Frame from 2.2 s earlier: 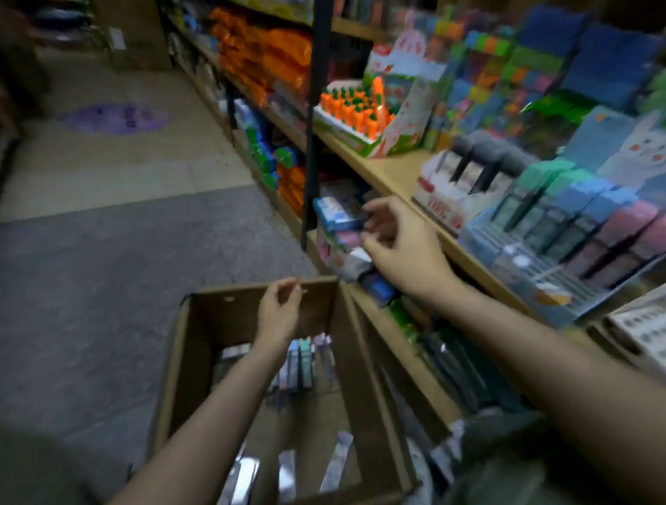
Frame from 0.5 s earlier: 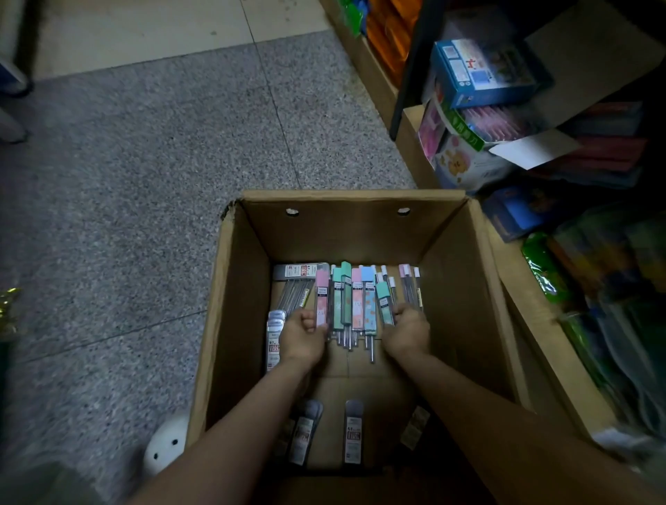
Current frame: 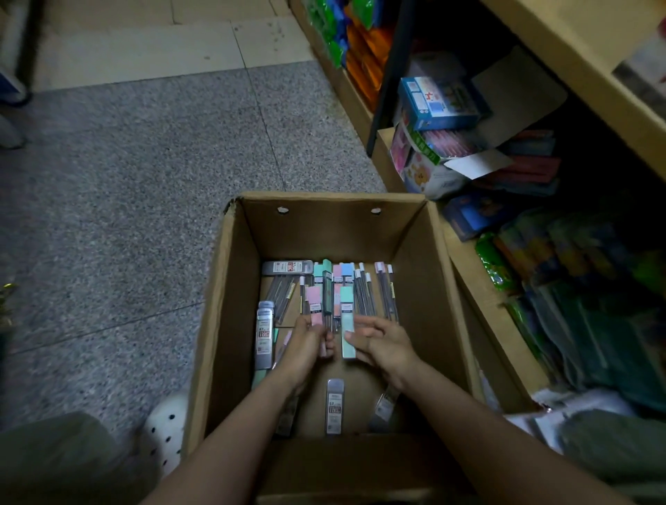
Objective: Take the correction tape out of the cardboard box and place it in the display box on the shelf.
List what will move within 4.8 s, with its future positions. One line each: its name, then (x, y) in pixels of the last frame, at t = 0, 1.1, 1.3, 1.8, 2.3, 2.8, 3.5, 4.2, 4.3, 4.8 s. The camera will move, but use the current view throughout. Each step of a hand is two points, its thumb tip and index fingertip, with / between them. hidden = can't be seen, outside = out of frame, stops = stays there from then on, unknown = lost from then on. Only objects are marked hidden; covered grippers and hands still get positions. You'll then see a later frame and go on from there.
pink slim case: (316, 318) (287, 331) (290, 320) (369, 182) (618, 22) outside (566, 17) outside outside outside
mint green slim case: (348, 322) (308, 347) (309, 338) (388, 223) (623, 116) (647, 82) (582, 93) outside outside outside
dark grey labelled case: (334, 406) (336, 372) (347, 353) (448, 256) outside outside outside outside stops
left hand: (326, 329)/(325, 324) (308, 348)/(305, 345) (309, 334)/(309, 334) (387, 217)/(385, 224) (646, 100)/(640, 100) outside/(655, 66) (597, 70)/(586, 76) outside outside outside
right hand: (342, 337)/(347, 321) (337, 371)/(348, 348) (351, 347)/(360, 328) (448, 232)/(481, 197) outside unknown

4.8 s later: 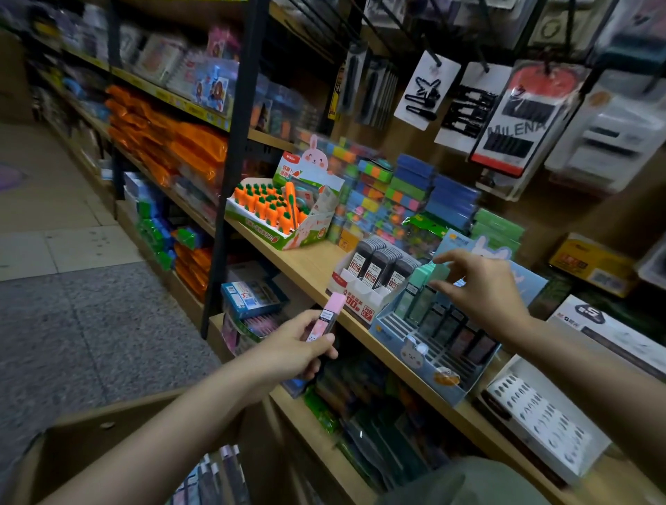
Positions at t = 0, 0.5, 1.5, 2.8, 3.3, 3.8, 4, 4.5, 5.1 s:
pink slim case: (325, 319) (325, 322) (403, 332) (498, 336) (506, 326) hidden hidden hidden hidden
mint green slim case: (429, 292) (425, 299) (460, 301) (460, 301) (460, 301) hidden hidden hidden hidden
mint green slim case: (165, 500) (165, 500) (165, 500) (165, 500) (165, 500) (165, 500) (165, 500) (164, 494) outside
light blue slim case: (193, 495) (193, 495) (193, 495) (193, 495) (193, 495) (193, 495) (193, 495) (191, 492) outside
left hand: (334, 333)/(340, 316) (332, 335)/(339, 317) (399, 355)/(404, 332) (435, 385)/(440, 348) (391, 398)/(400, 376) outside outside outside outside
right hand: (430, 284)/(433, 261) (427, 281)/(431, 271) (406, 319)/(414, 296) (492, 328)/(496, 310) (458, 345)/(463, 321) outside/(214, 503) outside/(211, 503) outside outside

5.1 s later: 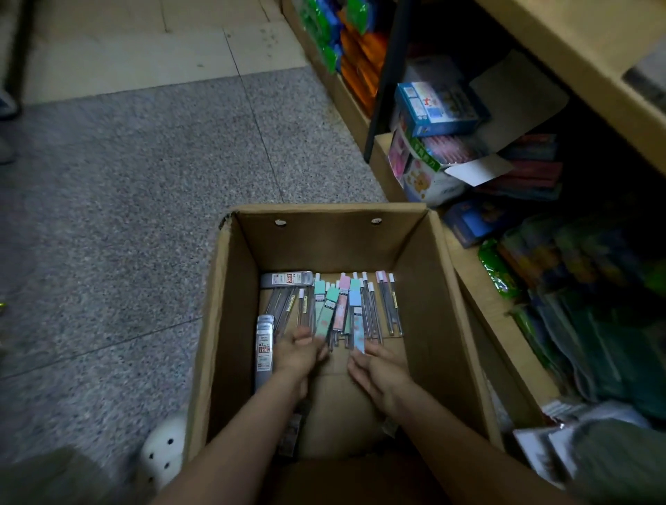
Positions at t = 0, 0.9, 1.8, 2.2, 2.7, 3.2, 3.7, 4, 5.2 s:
mint green slim case: (326, 314) (331, 334) (317, 350) (322, 348) (407, 223) (604, 119) (607, 83) (616, 66) outside
light blue slim case: (357, 321) (341, 335) (326, 355) (331, 352) (409, 238) (578, 159) (587, 128) (594, 115) outside
dark grey labelled case: (390, 427) (390, 427) (371, 366) (368, 379) (438, 278) outside outside outside outside
left hand: (322, 339)/(314, 332) (343, 350)/(342, 343) (327, 365)/(323, 362) (332, 363)/(326, 358) (406, 253)/(396, 239) (594, 175)/(583, 160) (604, 125)/(588, 121) (617, 111)/(599, 102) outside
right hand: (349, 357)/(354, 344) (345, 374)/(357, 363) (360, 370)/(387, 351) (371, 375)/(398, 349) (439, 283)/(465, 237) outside unknown

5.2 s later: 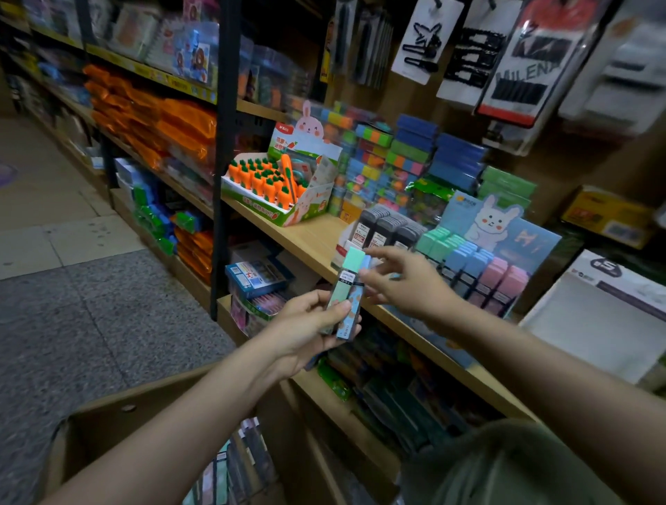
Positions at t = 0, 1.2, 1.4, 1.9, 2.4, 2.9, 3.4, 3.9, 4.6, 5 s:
cardboard box: (193, 443) (193, 443) (193, 443) (193, 443) (193, 443) (193, 443) (193, 443) (193, 443) outside outside
mint green slim case: (343, 284) (350, 310) (351, 311) (364, 307) (449, 259) (417, 262) (417, 265) hidden hidden hidden
light blue slim case: (354, 297) (463, 283) (460, 285) (450, 286) (450, 286) hidden hidden hidden hidden hidden
left hand: (351, 307)/(352, 302) (349, 312)/(359, 315) (350, 313)/(361, 316) (359, 312)/(373, 314) (415, 306)/(405, 285) (402, 329)/(404, 287) (396, 337)/(404, 290) outside outside outside
right hand: (359, 271)/(360, 252) (473, 272)/(485, 255) (467, 278)/(478, 263) (436, 269)/(445, 246) (457, 233)/(464, 228) (424, 243)/(430, 235) (426, 246)/(435, 241) outside/(276, 455) outside (282, 487)/(282, 414)

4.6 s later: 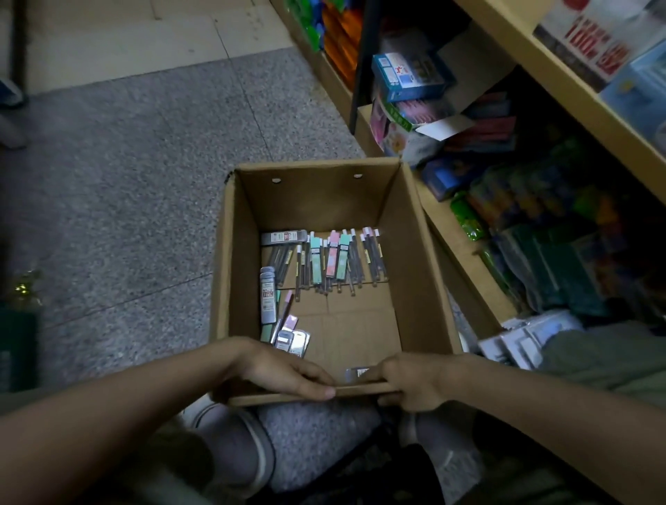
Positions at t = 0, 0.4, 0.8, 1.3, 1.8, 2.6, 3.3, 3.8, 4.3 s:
dark grey labelled case: (360, 373) (360, 373) (375, 366) (339, 314) (334, 311) (347, 308) (351, 305) (353, 223) (493, 103)
pair of dark grey labelled cases: hidden hidden hidden hidden hidden (331, 325) (314, 319) (337, 248) (391, 113)
dark grey labelled case: hidden hidden hidden hidden hidden (321, 326) (333, 336) stops
left hand: (335, 392)/(337, 391) (343, 370)/(353, 349) (350, 374)/(377, 372) (314, 332)/(308, 287) (285, 345)/(297, 300) (323, 339)/(307, 324) (314, 317)/(313, 315) (355, 242)/(357, 241) (402, 126)/(408, 97)
right hand: (379, 399)/(367, 391) (392, 280)/(405, 222) (399, 275)/(412, 216) (373, 278)/(363, 232) (343, 327)/(342, 300) (344, 323)/(360, 313) (350, 316)/(355, 311) (348, 244)/(350, 235) (507, 81)/(461, 118)

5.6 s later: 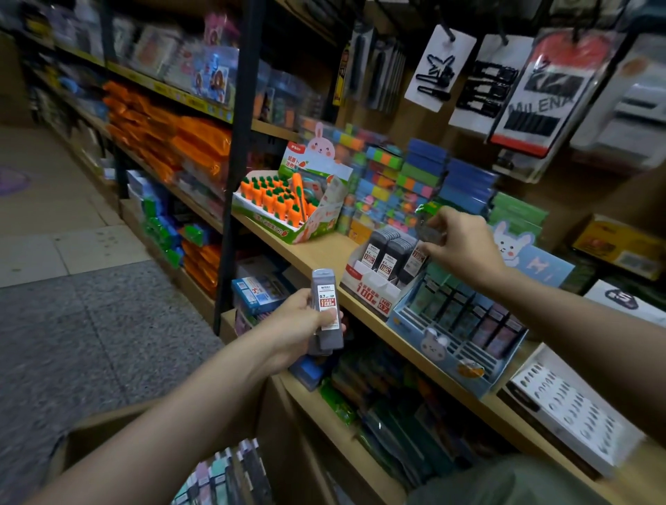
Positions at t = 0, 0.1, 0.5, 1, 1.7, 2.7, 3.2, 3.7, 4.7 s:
dark grey labelled case: (416, 258) (415, 265) (410, 271) (421, 257) hidden hidden hidden hidden hidden
pair of dark grey labelled cases: (327, 308) (330, 309) (332, 311) (341, 321) (412, 262) (412, 272) hidden hidden hidden
dark grey labelled case: outside outside outside outside outside outside outside outside (257, 453)
pink slim case: outside outside outside outside outside outside outside outside (223, 442)
left hand: (335, 312)/(334, 296) (337, 313)/(337, 296) (342, 314)/(349, 288) (347, 331)/(361, 309) (396, 322)/(393, 280) (388, 333)/(396, 282) outside outside (228, 451)/(232, 418)
right hand: (418, 243)/(430, 228) (416, 250)/(427, 238) (414, 244)/(415, 227) (348, 291)/(348, 285) (414, 233)/(424, 231) (418, 235)/(415, 229) outside outside (257, 434)/(254, 406)

